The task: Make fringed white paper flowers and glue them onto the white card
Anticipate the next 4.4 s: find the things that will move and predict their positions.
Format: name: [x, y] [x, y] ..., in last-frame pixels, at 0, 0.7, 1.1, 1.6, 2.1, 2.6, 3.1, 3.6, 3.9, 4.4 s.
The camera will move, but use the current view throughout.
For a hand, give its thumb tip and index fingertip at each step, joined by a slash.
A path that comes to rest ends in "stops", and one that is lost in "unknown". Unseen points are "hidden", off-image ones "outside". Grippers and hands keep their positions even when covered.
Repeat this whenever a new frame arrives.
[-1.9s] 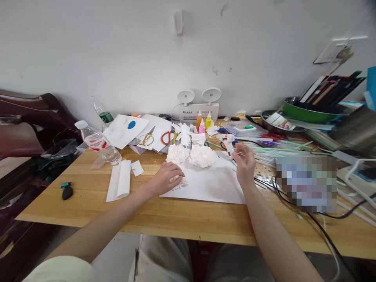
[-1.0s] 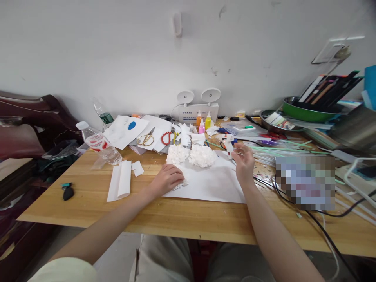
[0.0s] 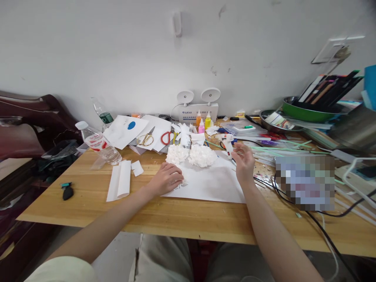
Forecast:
small white paper strip: hidden hidden hidden hidden hidden hidden hidden hidden [178, 128] [197, 166]
left hand: [181, 181]/[183, 181] [182, 181]/[186, 179] [181, 180]/[185, 180] [181, 188]/[186, 187] [182, 183]/[187, 183] [185, 190]/[190, 171] [180, 140]/[181, 137] [183, 135]/[180, 130] [178, 131]/[178, 126] [191, 164]/[196, 168]
right hand: [233, 152]/[235, 144] [233, 152]/[235, 144] [233, 152]/[235, 144] [232, 152]/[234, 144] [232, 152]/[234, 145] [232, 152]/[234, 145] [231, 152]/[234, 144] [230, 151]/[232, 143] [229, 151]/[231, 144] [206, 164]/[203, 156]

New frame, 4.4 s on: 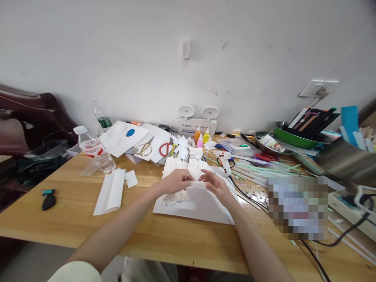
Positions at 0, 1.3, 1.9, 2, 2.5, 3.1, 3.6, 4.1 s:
right hand: [205, 181]/[202, 172] [197, 184]/[197, 185] [196, 184]/[197, 184] [196, 185]/[197, 186] [194, 185]/[195, 186] [196, 183]/[196, 181] stops

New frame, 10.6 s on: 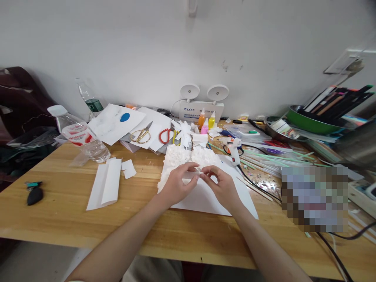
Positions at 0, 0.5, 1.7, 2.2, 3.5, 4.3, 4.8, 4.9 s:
left hand: [197, 177]/[200, 168] [196, 175]/[201, 174] stops

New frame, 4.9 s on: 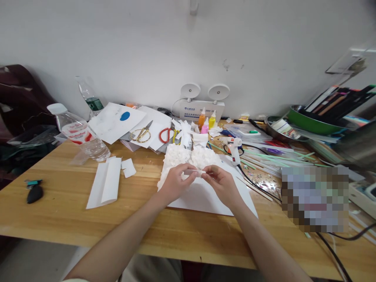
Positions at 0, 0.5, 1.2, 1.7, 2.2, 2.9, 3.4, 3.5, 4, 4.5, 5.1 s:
left hand: [197, 172]/[199, 173] [199, 173]/[200, 173] [197, 173]/[202, 173] [197, 175]/[201, 165] [197, 172]/[199, 174] [198, 172]/[200, 173] [199, 172]/[201, 171] [199, 172]/[200, 171] [199, 172]/[202, 172] [197, 174]/[202, 168] [203, 177]/[202, 173]

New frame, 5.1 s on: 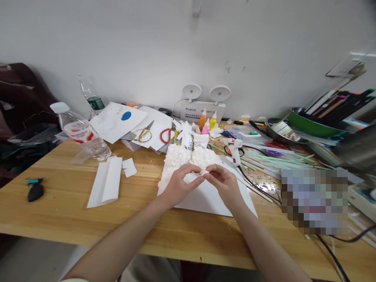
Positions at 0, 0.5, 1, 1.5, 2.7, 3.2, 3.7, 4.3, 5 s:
white hot glue gun: [235, 149] [235, 149] [235, 149] [235, 149] [235, 149] [234, 144] [239, 158] [226, 166] [225, 167]
small white paper strip: [203, 172] [202, 174] [202, 176] [206, 173] [197, 167] [193, 166] [190, 160] [192, 162] [192, 162]
left hand: [204, 178]/[203, 173] [200, 172]/[202, 174] [201, 173]/[201, 175] [205, 180]/[204, 174] [196, 169]/[195, 170] [192, 166]/[193, 167] [188, 161]/[187, 162] [191, 164]/[190, 164] [191, 164]/[191, 165]
right hand: [205, 174]/[206, 173] [203, 177]/[205, 176] [203, 178]/[204, 176] [205, 176]/[207, 170] [229, 159]/[228, 160] [229, 149]/[232, 151] [227, 162]/[226, 165] [219, 177]/[223, 184] [218, 179]/[222, 183]

